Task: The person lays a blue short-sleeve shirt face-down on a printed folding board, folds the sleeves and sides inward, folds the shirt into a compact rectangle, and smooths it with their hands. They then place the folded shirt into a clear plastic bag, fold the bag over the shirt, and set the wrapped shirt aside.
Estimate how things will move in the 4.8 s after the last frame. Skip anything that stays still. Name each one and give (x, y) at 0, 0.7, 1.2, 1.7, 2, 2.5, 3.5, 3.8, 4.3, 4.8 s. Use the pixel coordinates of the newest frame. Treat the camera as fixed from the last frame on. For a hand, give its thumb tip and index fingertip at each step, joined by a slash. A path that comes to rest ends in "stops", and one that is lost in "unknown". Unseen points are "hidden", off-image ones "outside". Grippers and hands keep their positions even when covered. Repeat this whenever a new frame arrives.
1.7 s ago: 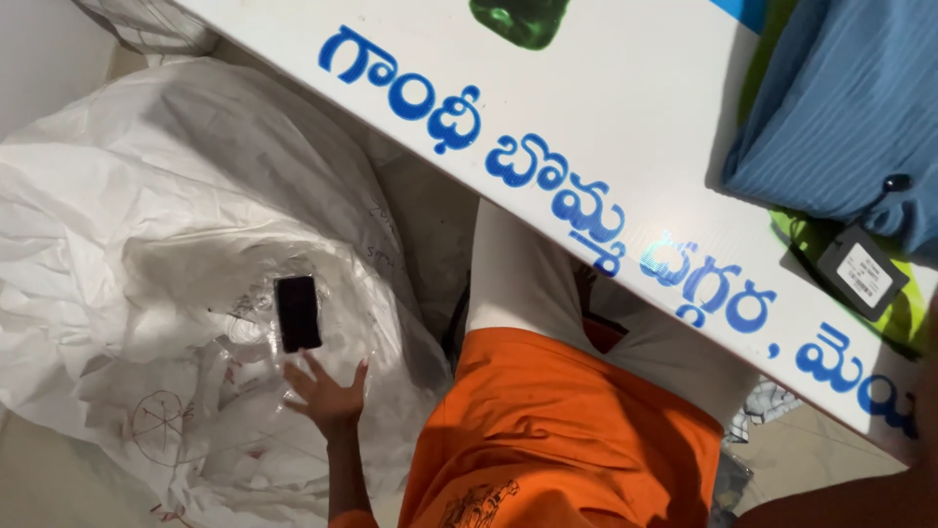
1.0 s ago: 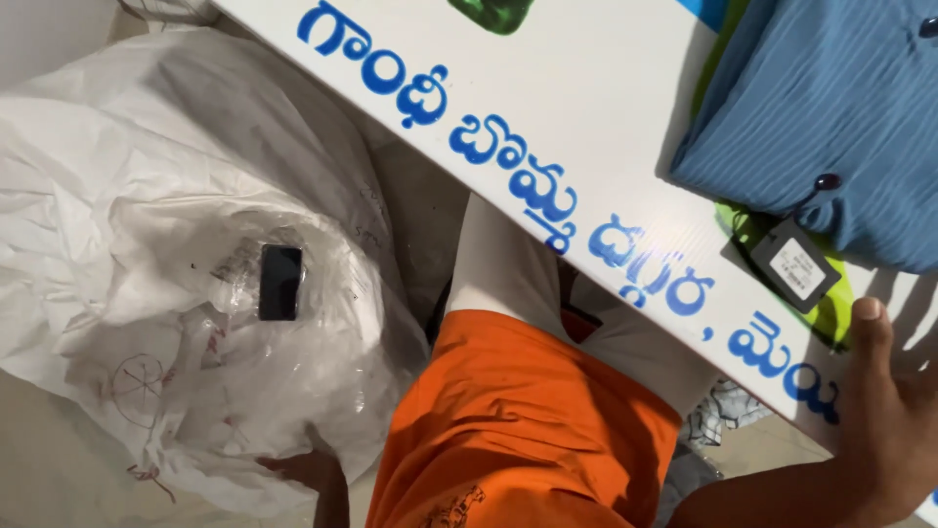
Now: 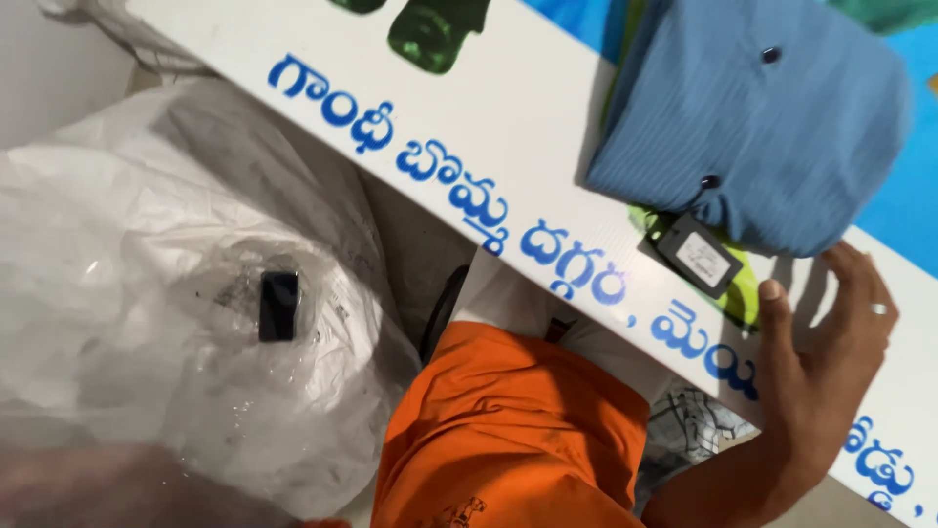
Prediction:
clear plastic bag: (191, 396) (463, 138) (462, 181) (705, 219) (708, 257) (739, 266) (817, 262) (765, 254) (742, 187) (627, 310)
left hand: (339, 393)/(348, 380) (362, 277)/(409, 217) (205, 237)/(269, 162) (553, 140)/(579, 92) (393, 90)/(446, 55) (559, 118)/(560, 160) (755, 121)/(823, 88) (703, 153)/(773, 75) (596, 79)/(602, 64) (512, 248)/(511, 246)
right hand: (770, 287)/(823, 249) (668, 351)/(729, 270) unknown

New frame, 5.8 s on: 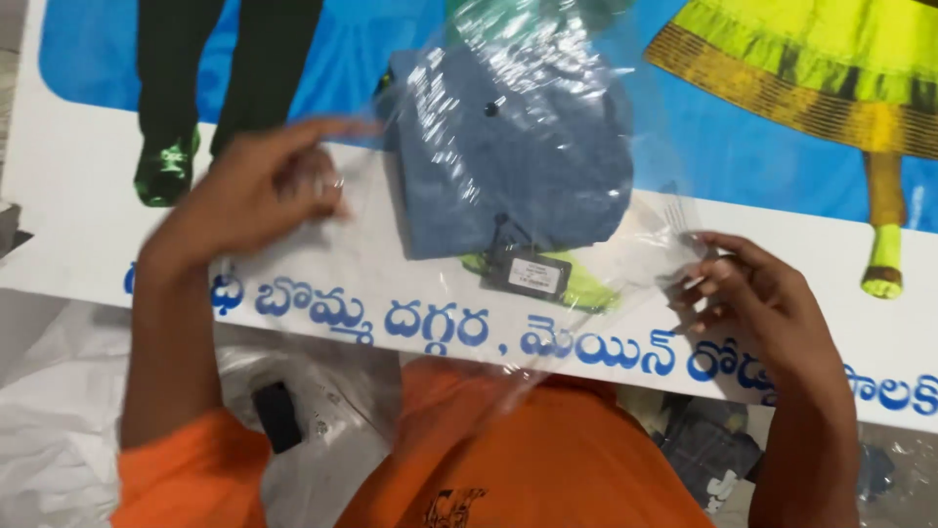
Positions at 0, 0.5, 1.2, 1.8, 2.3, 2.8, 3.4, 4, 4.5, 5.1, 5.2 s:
folded blue shirt: (509, 151) (509, 151) (509, 151) (509, 151) (509, 151) (509, 151) (509, 151) (482, 133) (550, 149) (621, 151) (651, 114)
clear plastic bag: (513, 205) (495, 215) (478, 174) (486, 185) (491, 84) (472, 115) outside outside (223, 26) (272, 30) (258, 25)
left hand: (339, 205)/(363, 130) (195, 380)/(211, 392) (297, 333)/(309, 333) (196, 4)/outside outside outside (238, 62)/(231, 62) (303, 88)/(301, 75) (310, 97)/(313, 77) (374, 88)/(325, 68) (414, 82)/(365, 10)
right hand: (745, 247)/(705, 234) (715, 315)/(704, 330) (755, 312)/(741, 336) (847, 34)/(786, 58) outside outside (660, 89)/(658, 63) (491, 65)/outside (598, 117)/(629, 61) (673, 144)/(695, 101) (707, 118)/(742, 60)

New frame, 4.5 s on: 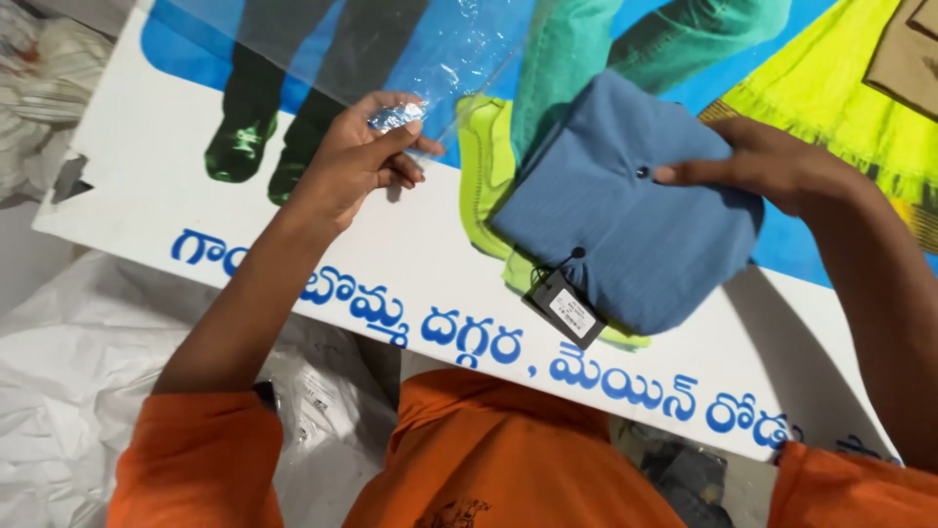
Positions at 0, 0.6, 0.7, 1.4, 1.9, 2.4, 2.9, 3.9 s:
folded blue shirt: (630, 202) (686, 215) (721, 187) (709, 212) (681, 226) (684, 215) (717, 201) (687, 218)
clear plastic bag: (359, 51) (405, 62) (394, 56) (399, 35) (399, 35) (399, 35) (399, 35) (372, 43)
left hand: (414, 123)/(413, 107) (474, 125)/(434, 101) (506, 127)/(477, 61) (501, 145)/(487, 86) (504, 131)/(476, 99) (582, 246)/(623, 176) (631, 194)/(624, 162) (510, 110)/(491, 53)
right hand: (659, 184)/(684, 143) (721, 219)/(736, 187) (755, 202)/(784, 160) (653, 316)/(665, 251) (619, 323)/(649, 176) (638, 301)/(650, 222) (702, 203)/(705, 133) (651, 260)/(675, 182)

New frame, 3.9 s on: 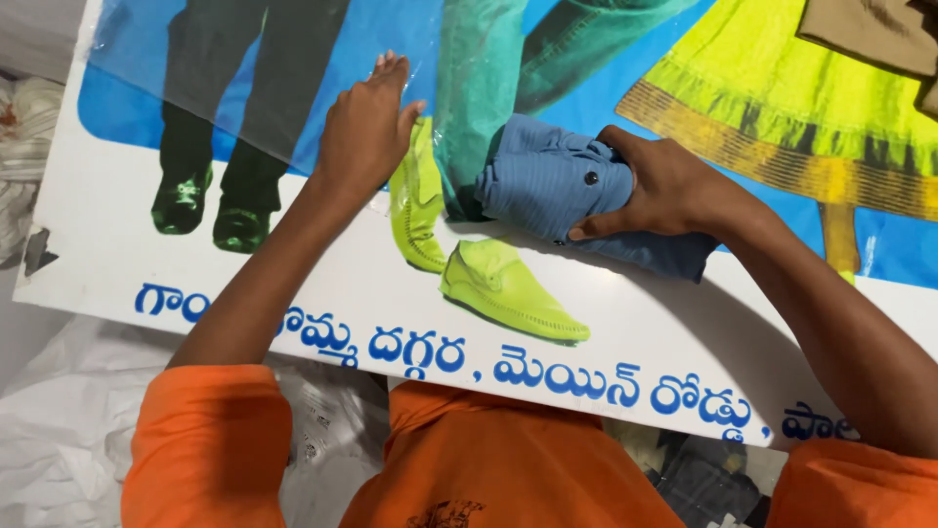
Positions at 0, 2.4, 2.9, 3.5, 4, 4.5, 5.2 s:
folded blue shirt: (594, 198) hidden hidden (780, 280) (668, 270) (636, 202) (636, 137)
clear plastic bag: (264, 76) outside outside (482, 58) (493, 38) (467, 43) (495, 47)
left hand: (430, 113)/(401, 61) (506, 265)/(486, 288) (457, 157)/(437, 84) (523, 166)/(520, 128) (604, 121)/(573, 140) (659, 90)/(629, 92) (609, 78)/(594, 63)

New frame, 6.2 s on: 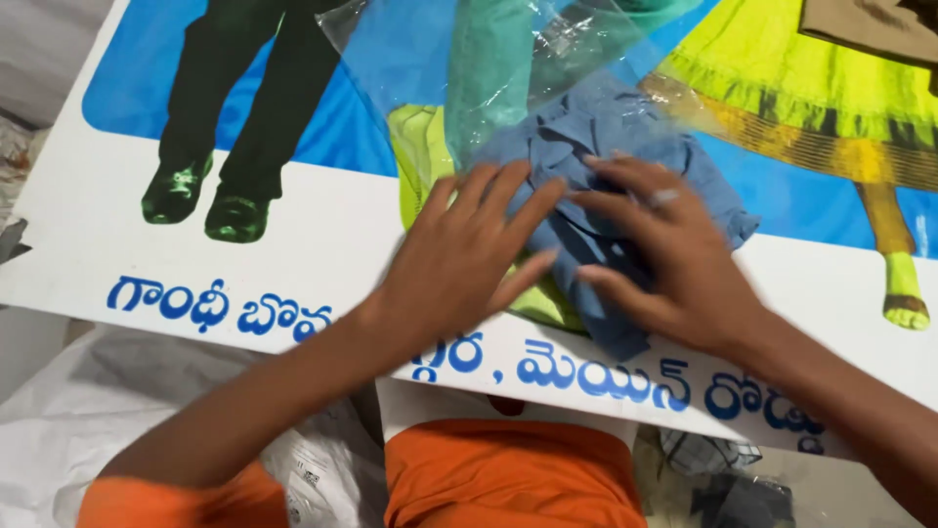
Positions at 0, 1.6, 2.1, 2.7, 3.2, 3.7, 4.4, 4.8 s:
folded blue shirt: (608, 205) hidden hidden (596, 83) (577, 107) stops
clear plastic bag: (513, 103) hidden hidden (592, 155) (565, 193) stops

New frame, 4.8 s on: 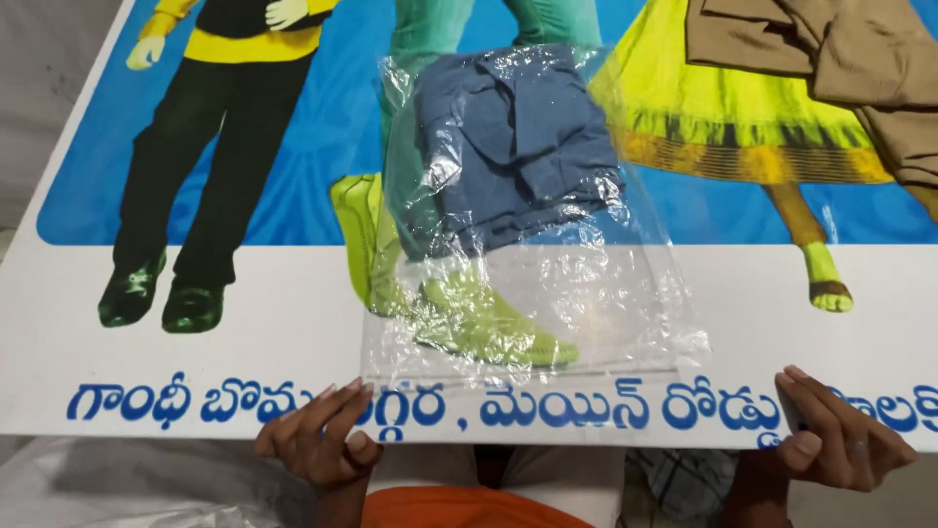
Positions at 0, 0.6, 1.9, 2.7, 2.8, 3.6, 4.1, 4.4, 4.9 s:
clear plastic bag: (525, 220) (525, 220) (535, 249) (539, 256) (539, 259) (529, 256) (530, 252) (532, 255) (523, 253)
left hand: (360, 428)/(371, 393) (385, 411)/(380, 388) (433, 392)/(433, 388) (439, 394)/(434, 402) (439, 391)/(434, 400) (446, 382)/(423, 343) (476, 414)/(504, 376) (617, 468)/(601, 392) (479, 424)/(480, 371)
right hand: (791, 421)/(775, 381) (795, 398)/(767, 362) (705, 380)/(689, 365) (689, 377)/(686, 371) (680, 379)/(682, 371) (655, 397)/(645, 360) (645, 421)/(613, 366) (635, 417)/(614, 363) (636, 407)/(613, 366)

